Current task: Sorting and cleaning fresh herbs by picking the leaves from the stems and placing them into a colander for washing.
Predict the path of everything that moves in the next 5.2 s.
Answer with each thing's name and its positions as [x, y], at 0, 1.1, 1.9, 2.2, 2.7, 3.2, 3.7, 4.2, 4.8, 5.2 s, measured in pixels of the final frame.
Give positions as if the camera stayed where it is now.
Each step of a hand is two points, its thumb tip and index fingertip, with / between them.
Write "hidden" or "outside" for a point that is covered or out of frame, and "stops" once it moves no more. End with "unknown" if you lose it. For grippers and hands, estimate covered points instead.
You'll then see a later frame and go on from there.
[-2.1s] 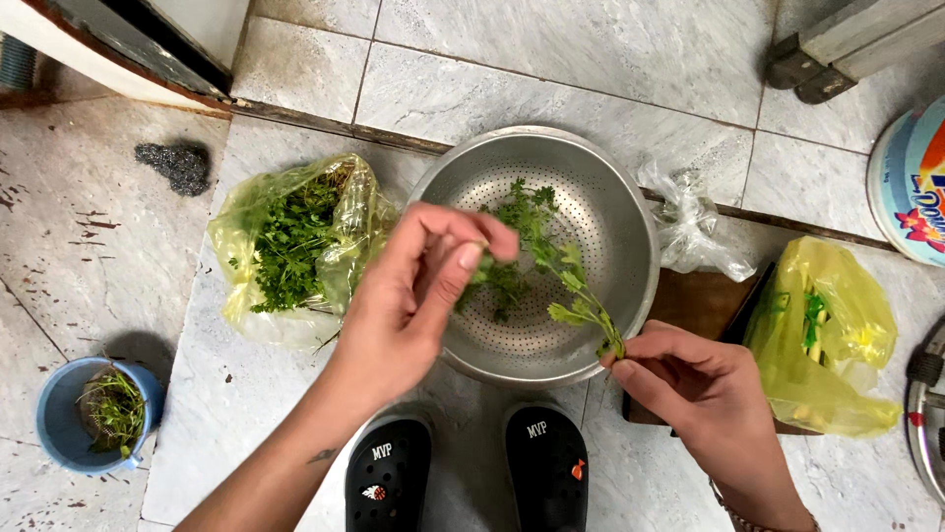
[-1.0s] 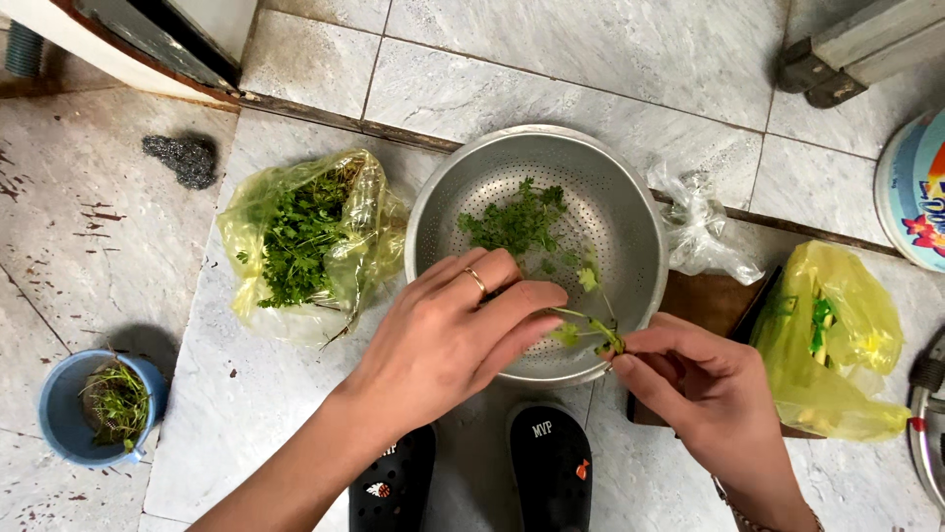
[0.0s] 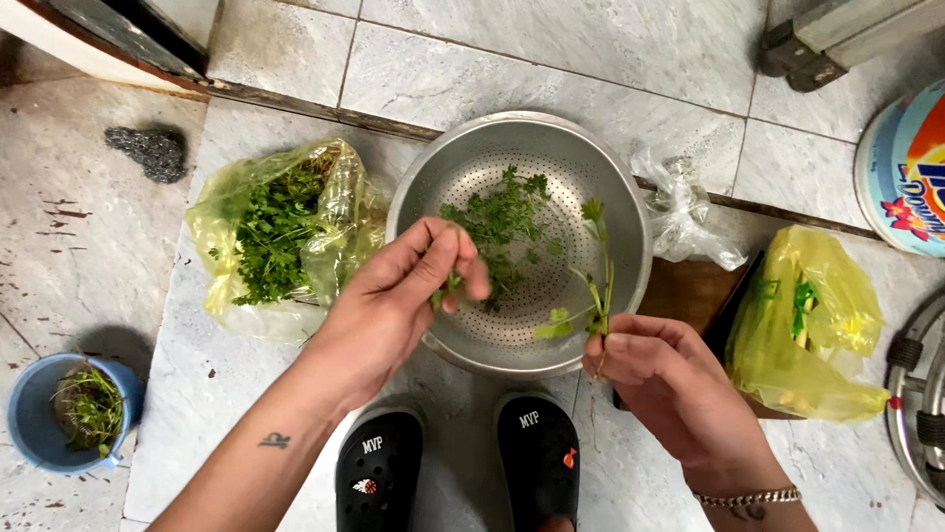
leafy green herb sprig: [596, 303] [563, 286] [568, 313] [574, 313] [578, 298] [606, 284] [526, 258] [164, 302] hidden hidden
left hand: [450, 240]/[472, 264] [493, 279]/[497, 268] [494, 285]/[535, 285] [485, 286]/[518, 287] [492, 258]/[498, 265] [507, 273]/[503, 248] [473, 273]/[489, 267] [452, 213]/[466, 216] [343, 268]/[349, 275] [335, 261]/[334, 249]
right hand: [610, 343]/[599, 335] [577, 347]/[591, 344] [570, 338]/[590, 344] [573, 338]/[590, 347] [590, 336]/[592, 324] [623, 318]/[610, 304] [550, 287]/[540, 282] [202, 304]/[201, 292] [235, 284]/[241, 274] [341, 258]/[351, 244]

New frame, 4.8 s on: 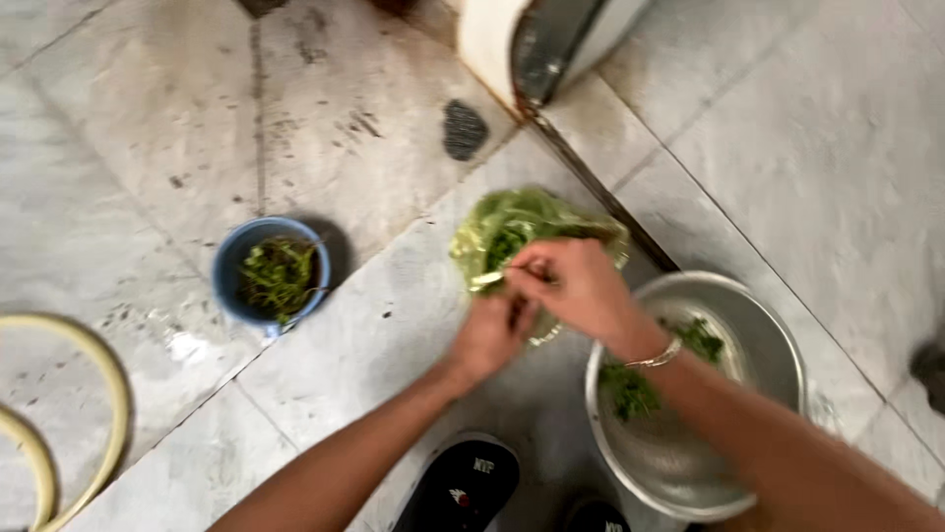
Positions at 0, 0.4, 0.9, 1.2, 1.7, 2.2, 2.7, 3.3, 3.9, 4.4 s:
herb sprig with long branching stems: hidden hidden hidden hidden hidden hidden hidden [537, 247] [648, 333] [752, 456]
left hand: [537, 304]/[529, 310] [534, 295]/[535, 284] [540, 298]/[539, 293] [539, 273]/[543, 269] [539, 258]/[537, 252] [530, 253]/[531, 244] [562, 255]/[559, 247] [559, 249]/[553, 246] [639, 320]/[642, 317] [752, 437]/[761, 437]
right hand: [502, 279]/[504, 272] [564, 303]/[566, 293] [596, 330]/[599, 331] [634, 329]/[628, 330] [635, 340]/[626, 334] [666, 358]/[652, 349] [703, 388]/[684, 378] [703, 388]/[687, 379] [725, 363]/[724, 327] [768, 474]/[762, 457]

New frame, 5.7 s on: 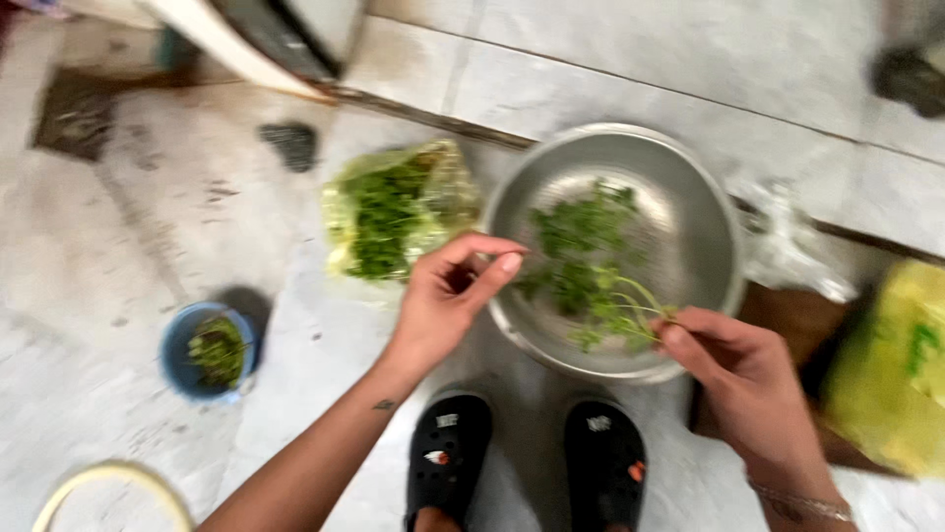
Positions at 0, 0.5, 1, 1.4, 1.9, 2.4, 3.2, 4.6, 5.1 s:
herb sprig with long branching stems: [620, 310] [617, 279] [614, 258] [627, 294] [670, 324] [644, 341] [642, 341] [658, 326] [668, 327]
left hand: [516, 262]/[522, 256] [216, 318]/[220, 311] [208, 324]/[227, 325] [341, 193]/[357, 201] [674, 312]/[694, 273] [657, 300]/[647, 351] [637, 335]/[653, 351] [492, 154]/[513, 174] [637, 313]/[654, 304]

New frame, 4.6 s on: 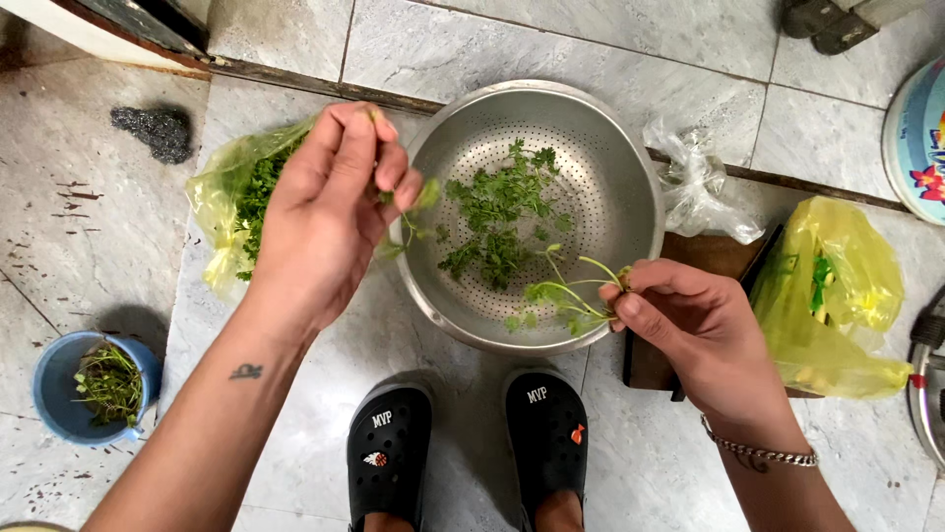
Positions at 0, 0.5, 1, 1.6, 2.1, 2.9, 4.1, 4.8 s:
herb sprig with long branching stems: [576, 293] [579, 296] [569, 305] [573, 306] [571, 309] [586, 312] [592, 302] [623, 277]
left hand: [362, 123]/[390, 146] [541, 288]/[555, 277] [564, 304]/[556, 296] [550, 307]/[559, 262] [563, 271]/[554, 262] [499, 225]/[516, 222] [560, 293]/[566, 294] [438, 200]/[454, 197]
right hand: [623, 304]/[616, 292] [615, 307]/[615, 293] [596, 328]/[594, 313] [602, 323]/[601, 314] [596, 319]/[597, 311] [630, 310]/[623, 299] [633, 308]/[624, 287] [655, 283]/[651, 268]

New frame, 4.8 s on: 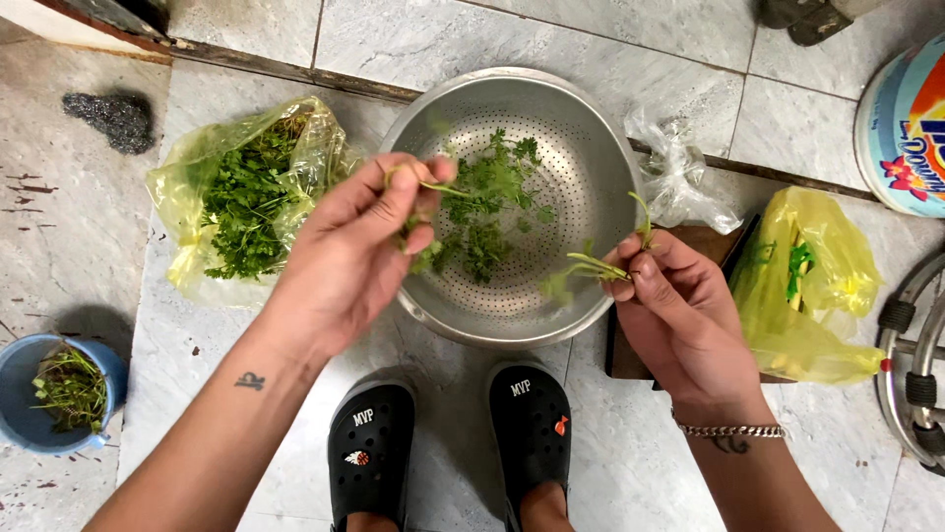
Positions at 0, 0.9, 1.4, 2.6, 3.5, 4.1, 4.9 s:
herb sprig with long branching stems: [602, 266] [595, 253] [585, 253] [399, 221] hidden hidden hidden
left hand: [412, 188]/[429, 185] [545, 253]/[552, 245] [544, 255]/[544, 253] [427, 211]/[448, 213] [318, 275]/[313, 252] [292, 261]/[288, 248] [288, 269]/[290, 258]
right hand: [634, 271]/[630, 257] [621, 256]/[605, 243] [615, 263]/[608, 251] [415, 213]/[403, 207] [172, 282]/[172, 282] [350, 236]/[357, 231] [305, 217]/[313, 212]

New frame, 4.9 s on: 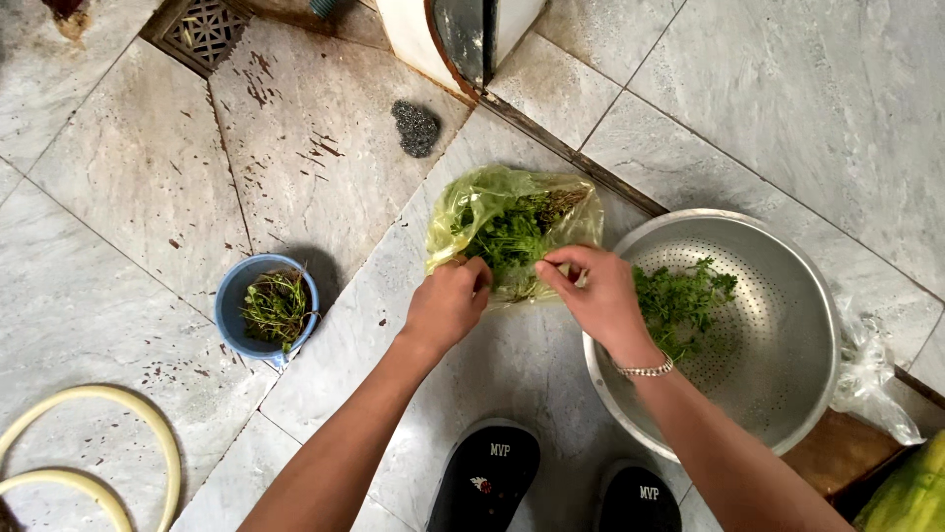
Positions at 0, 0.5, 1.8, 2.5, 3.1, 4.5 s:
thin green herb sprig: [549, 266] [585, 224] [791, 363] [792, 352] [818, 379] [798, 400]
left hand: [481, 293]/[484, 286] [504, 278]/[504, 273] [791, 375]/[774, 380] [750, 311]/[789, 313] [777, 345]/[802, 371] [806, 342]/[805, 342]
right hand: [539, 266]/[541, 264] [582, 248]/[568, 243] [789, 406]/[784, 389] [793, 395]/[803, 388] [810, 401]/[817, 410] [810, 404]/[805, 406]

